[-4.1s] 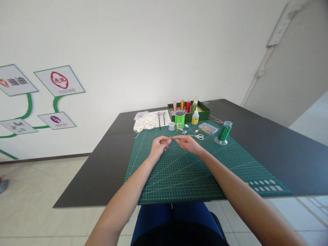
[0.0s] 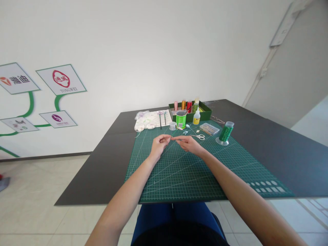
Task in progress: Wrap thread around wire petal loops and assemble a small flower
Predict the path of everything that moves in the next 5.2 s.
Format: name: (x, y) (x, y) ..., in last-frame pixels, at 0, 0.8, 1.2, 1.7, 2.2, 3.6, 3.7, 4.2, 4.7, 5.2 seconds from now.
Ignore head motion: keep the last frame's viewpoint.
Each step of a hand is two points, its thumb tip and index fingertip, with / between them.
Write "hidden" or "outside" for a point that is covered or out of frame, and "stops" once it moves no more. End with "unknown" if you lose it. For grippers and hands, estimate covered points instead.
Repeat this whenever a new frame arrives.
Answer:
green thread-wrapped wire flower stem: (173, 136) (171, 134) (169, 131) (157, 120) (148, 125) (167, 125) (166, 126) (162, 132) (166, 135) (165, 136)
small white-handled scissors: (199, 137) (199, 137) (197, 137) (199, 136) (196, 140) (174, 139) (174, 138) (177, 140) (176, 143) hidden
left hand: (172, 139)/(171, 138) (171, 139)/(169, 137) (169, 137)/(166, 134) (159, 129)/(157, 127) (153, 137)/(152, 135) (167, 135)/(165, 132) (166, 133)/(164, 131) (160, 136)/(160, 134) (164, 138)/(163, 137) (163, 139)/(163, 138)
right hand: (175, 142)/(170, 141) (201, 134)/(197, 133) (199, 136)/(200, 136) (201, 136)/(201, 136) (201, 140)/(200, 139) (178, 140)/(178, 140) (179, 140)/(178, 140) (181, 140)/(181, 141) (171, 140)/(168, 139) (168, 141)/(164, 141)

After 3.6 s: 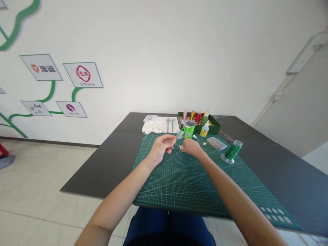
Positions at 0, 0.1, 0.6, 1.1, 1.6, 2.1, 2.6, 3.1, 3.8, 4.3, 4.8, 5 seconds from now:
green thread-wrapped wire flower stem: (179, 133) (177, 134) (171, 138) (174, 141) stops
left hand: (178, 142)/(176, 139) (177, 140)/(175, 138) (170, 142)/(168, 140) (173, 145)/(172, 143) (171, 145)/(171, 144) (170, 144)/(171, 144) (170, 145)/(171, 144) (171, 146)/(171, 145) (172, 147)/(171, 145) (173, 148)/(172, 146) (172, 144)/(173, 147) (172, 145)/(173, 147)
right hand: (184, 149)/(184, 149) (185, 149)/(184, 149) (187, 149)/(186, 150) (178, 148)/(175, 146) (176, 148)/(172, 147) (177, 150)/(172, 149) stops

